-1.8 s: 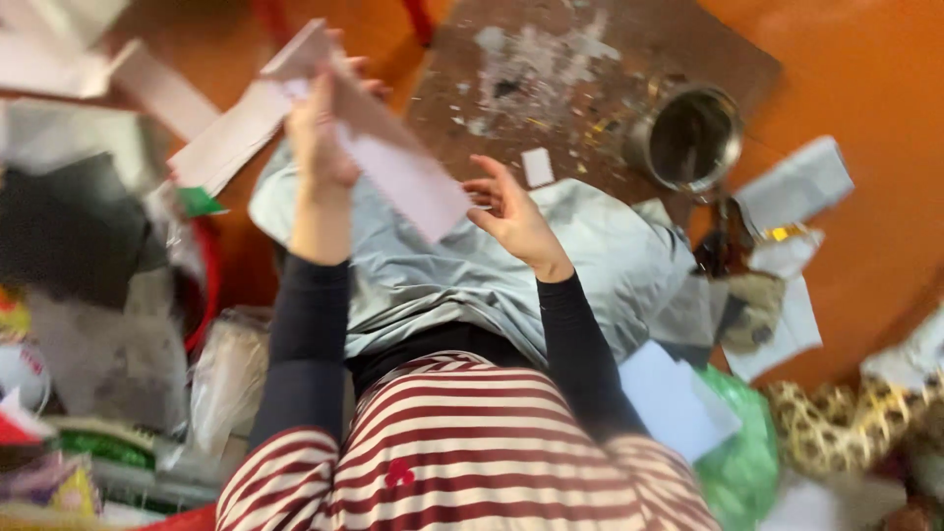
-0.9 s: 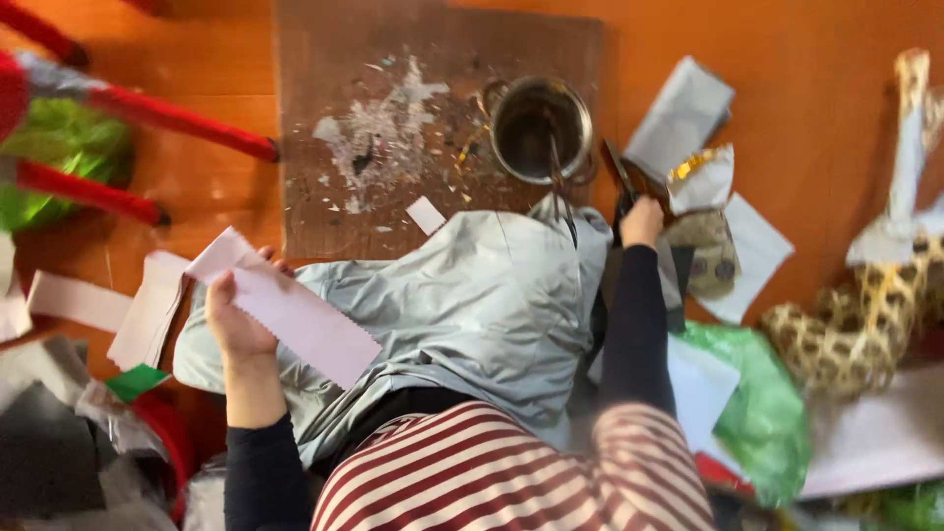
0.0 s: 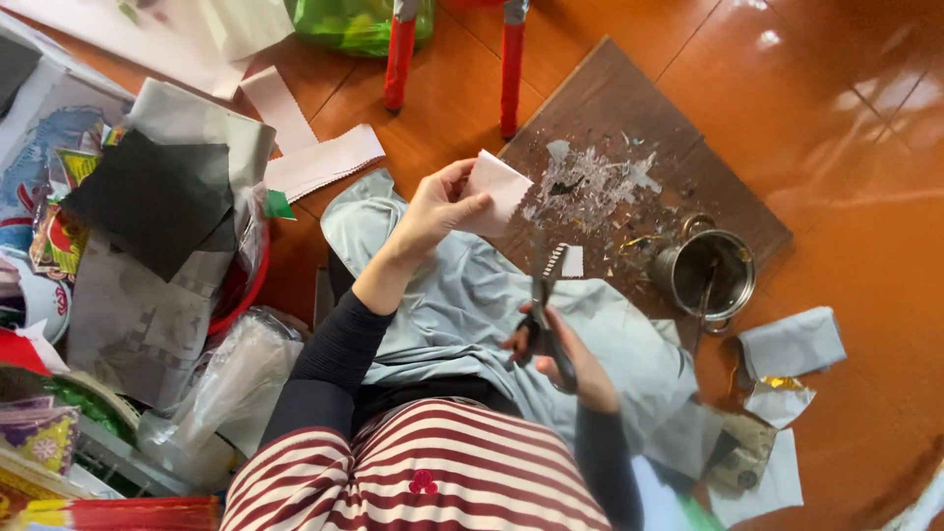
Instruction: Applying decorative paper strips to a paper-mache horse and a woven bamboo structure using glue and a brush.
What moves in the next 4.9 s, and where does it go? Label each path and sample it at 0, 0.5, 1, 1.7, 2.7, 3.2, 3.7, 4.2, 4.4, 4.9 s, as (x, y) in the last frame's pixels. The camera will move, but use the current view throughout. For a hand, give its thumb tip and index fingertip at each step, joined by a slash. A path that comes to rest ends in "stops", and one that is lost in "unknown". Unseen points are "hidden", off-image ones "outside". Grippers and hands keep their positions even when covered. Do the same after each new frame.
black-handled pinking shears: (541, 313) (534, 293) (534, 294) (556, 282) (478, 304) (517, 320) (547, 311) (539, 307) (538, 308) (630, 259)
stack of pale pink and red paper strips: (494, 195) (491, 208) (501, 236) (510, 235) (491, 237) (490, 227) (494, 241) (491, 257) (495, 267) (467, 248)
left hand: (488, 198)/(492, 166) (488, 205)/(492, 174) (494, 240)/(514, 215) (502, 239)/(520, 214) (494, 199)/(528, 227) (491, 208)/(507, 218) (481, 206)/(511, 239) (497, 264)/(494, 270) (498, 273)/(501, 279) (486, 241)/(496, 216)
right hand: (535, 360)/(523, 304) (525, 345)/(516, 281) (551, 339)/(506, 305) (540, 317)/(534, 277) (489, 311)/(488, 285) (491, 358)/(497, 306) (529, 356)/(528, 299) (534, 347)/(520, 311) (539, 346)/(516, 301) (603, 261)/(636, 247)

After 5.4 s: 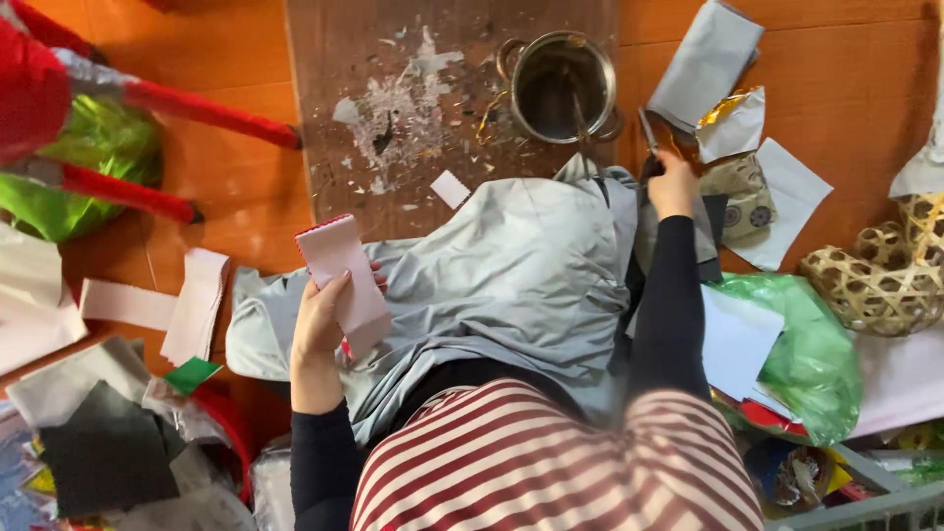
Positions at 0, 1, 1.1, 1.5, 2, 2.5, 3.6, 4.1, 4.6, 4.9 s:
black-handled pinking shears: (652, 156) (624, 161) stops
stack of pale pink and red paper strips: (345, 280) (449, 271) (462, 269) (428, 259) (433, 233) (412, 205) (416, 161) stops
thin wooden glue brush: (584, 140) (584, 140) (584, 140) (584, 140) (584, 140) hidden (442, 175) (386, 173) (423, 270) (415, 202)
left hand: (347, 273)/(361, 257) (341, 225)/(319, 211) (339, 224)/(324, 210) (352, 231)/(336, 212) (431, 240)/(431, 232) (419, 208)/(421, 202) (393, 215)/(394, 215) (403, 228)/(410, 222) (411, 221)/(419, 213) (404, 222)/(411, 213)
right hand: (658, 173)/(657, 147) (502, 236)/(476, 230) (512, 241)/(489, 232) (468, 225)/(454, 221) (495, 161)/(483, 160) (570, 169)/(579, 154) (482, 187)/(471, 174) (427, 199)/(408, 176) (470, 293)/(455, 279) (473, 243)/(450, 221)

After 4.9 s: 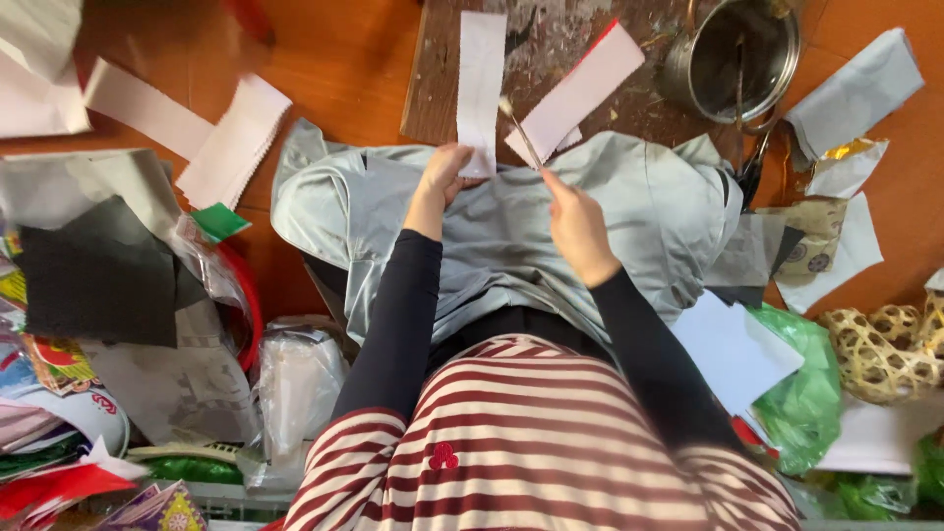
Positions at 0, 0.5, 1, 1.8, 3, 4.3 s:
single white and red paper strip: (479, 93) (472, 86) (461, 93) (402, 139) hidden hidden
thin wooden glue brush: (524, 139) (515, 72) (719, 125) hidden hidden hidden
left hand: (470, 149)/(479, 142) (456, 166)/(460, 132) (447, 153)/(452, 140) (416, 146)/(393, 111) outside (196, 5)/outside
right hand: (558, 204)/(544, 172) (526, 110)/(521, 86) (721, 131)/(712, 117) (422, 133)/(412, 125) outside outside

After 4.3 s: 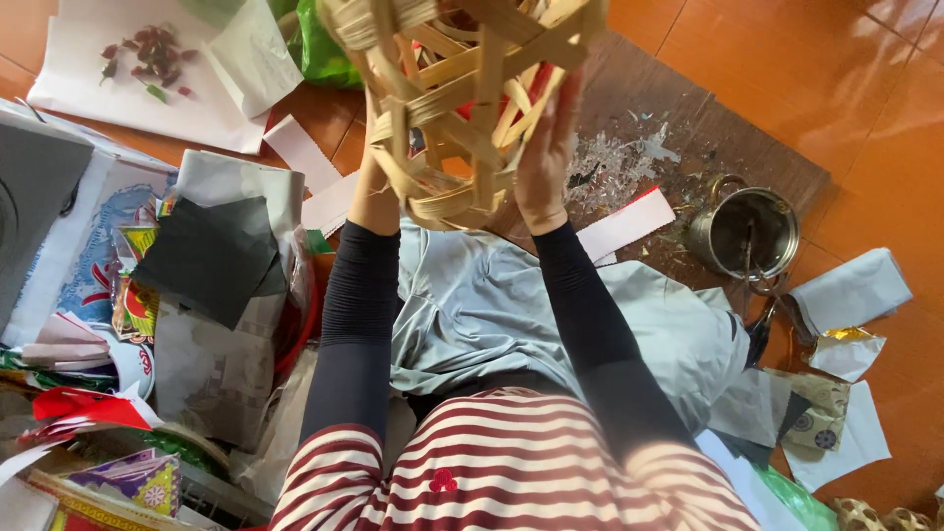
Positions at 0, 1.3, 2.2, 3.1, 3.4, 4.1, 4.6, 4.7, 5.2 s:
single white and red paper strip: hidden hidden hidden (555, 211) (551, 214) (560, 209) (559, 213) (559, 218) (595, 219)
thin wooden glue brush: hidden hidden (719, 250) (578, 199) (572, 219) (597, 234) (603, 194) (653, 217) (752, 244)
red paper horse with woven bamboo head: (472, 81) (450, 99) (445, 73) stops
left hand: (399, 115)/(374, 81) (432, 158)/(426, 142) (573, 253)/(566, 236) (546, 249)/(543, 242) (545, 250)/(554, 246) (548, 240)/(560, 243) (548, 245)/(562, 248) (548, 246)/(563, 249) (584, 212)/(605, 212)
right hand: (553, 110)/(584, 67) (521, 175)/(549, 123) (693, 293)/(708, 281) (597, 233)/(590, 217) (589, 256)/(582, 240) (612, 284)/(608, 262) (609, 226)/(605, 205) (645, 250)/(654, 222) (620, 266)/(623, 231)

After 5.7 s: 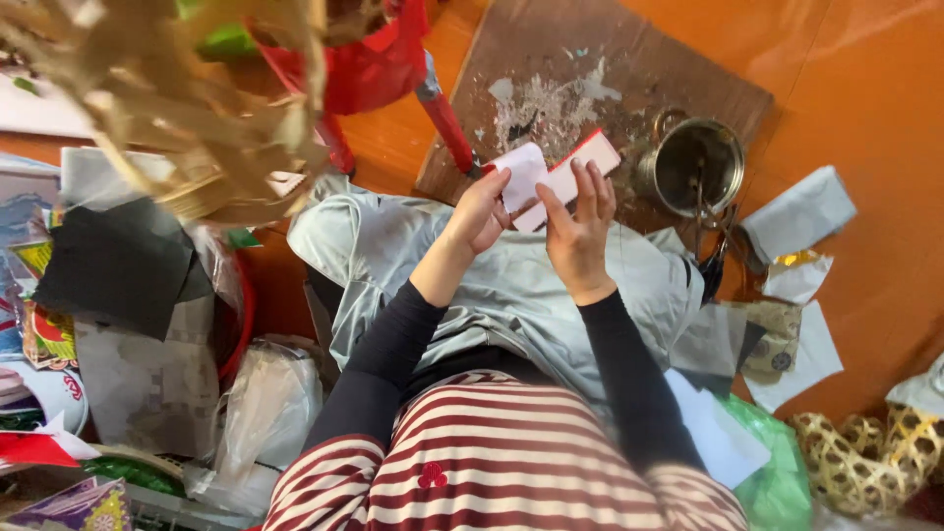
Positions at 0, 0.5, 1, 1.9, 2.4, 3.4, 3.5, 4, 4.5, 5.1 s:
single white and red paper strip: (519, 174) (480, 184) (456, 165) outside hidden hidden hidden hidden hidden hidden
red paper horse with woven bamboo head: (302, 62) (302, 62) (302, 62) outside (369, 5) (349, 21) (347, 19) (342, 4) (326, 41) (329, 44)
left hand: (502, 165)/(524, 159) (462, 169)/(493, 167) (443, 166)/(470, 183) outside (238, 5)/outside (277, 107)/(302, 94) (288, 114)/(309, 103) (280, 106)/(302, 79) (290, 136)/(288, 109) (494, 210)/(493, 202)
right hand: (556, 209)/(541, 188) (500, 190)/(489, 177) (474, 173)/(473, 164) outside outside outside outside (459, 17)/outside (543, 23)/outside (538, 210)/(543, 205)

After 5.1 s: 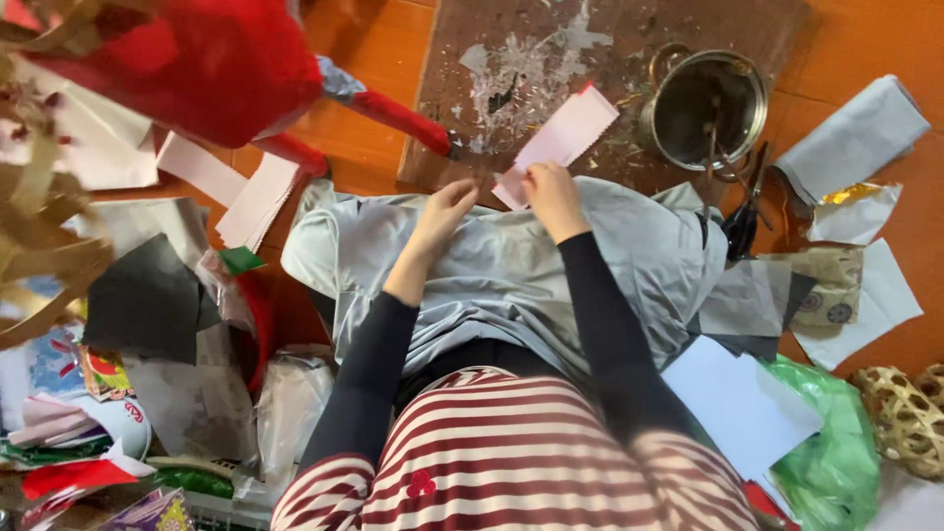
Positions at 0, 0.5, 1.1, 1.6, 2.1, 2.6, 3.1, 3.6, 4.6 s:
single white and red paper strip: hidden (513, 140) (501, 129) (493, 145) (484, 147) (489, 133) (518, 177) (391, 116) hidden
thin wooden glue brush: (712, 150) (729, 134) (668, 148) (546, 161) (490, 148) (698, 154) (698, 154) hidden hidden
red paper horse with woven bamboo head: (170, 66) (170, 66) (170, 66) (170, 66) (170, 66) (170, 66) (170, 66) (170, 66) outside
left hand: (475, 192)/(475, 182) (488, 168)/(497, 165) (483, 168)/(482, 162) (499, 194)/(496, 176) (487, 190)/(498, 182) (487, 169)/(504, 163) (497, 163)/(520, 169) (302, 192)/(274, 175) outside
right hand: (525, 182)/(529, 175) (670, 158)/(683, 145) (646, 183)/(656, 169) (570, 177)/(561, 164) (533, 194)/(520, 175) (603, 240)/(604, 245) (515, 206)/(505, 175) (434, 91)/(413, 77) outside

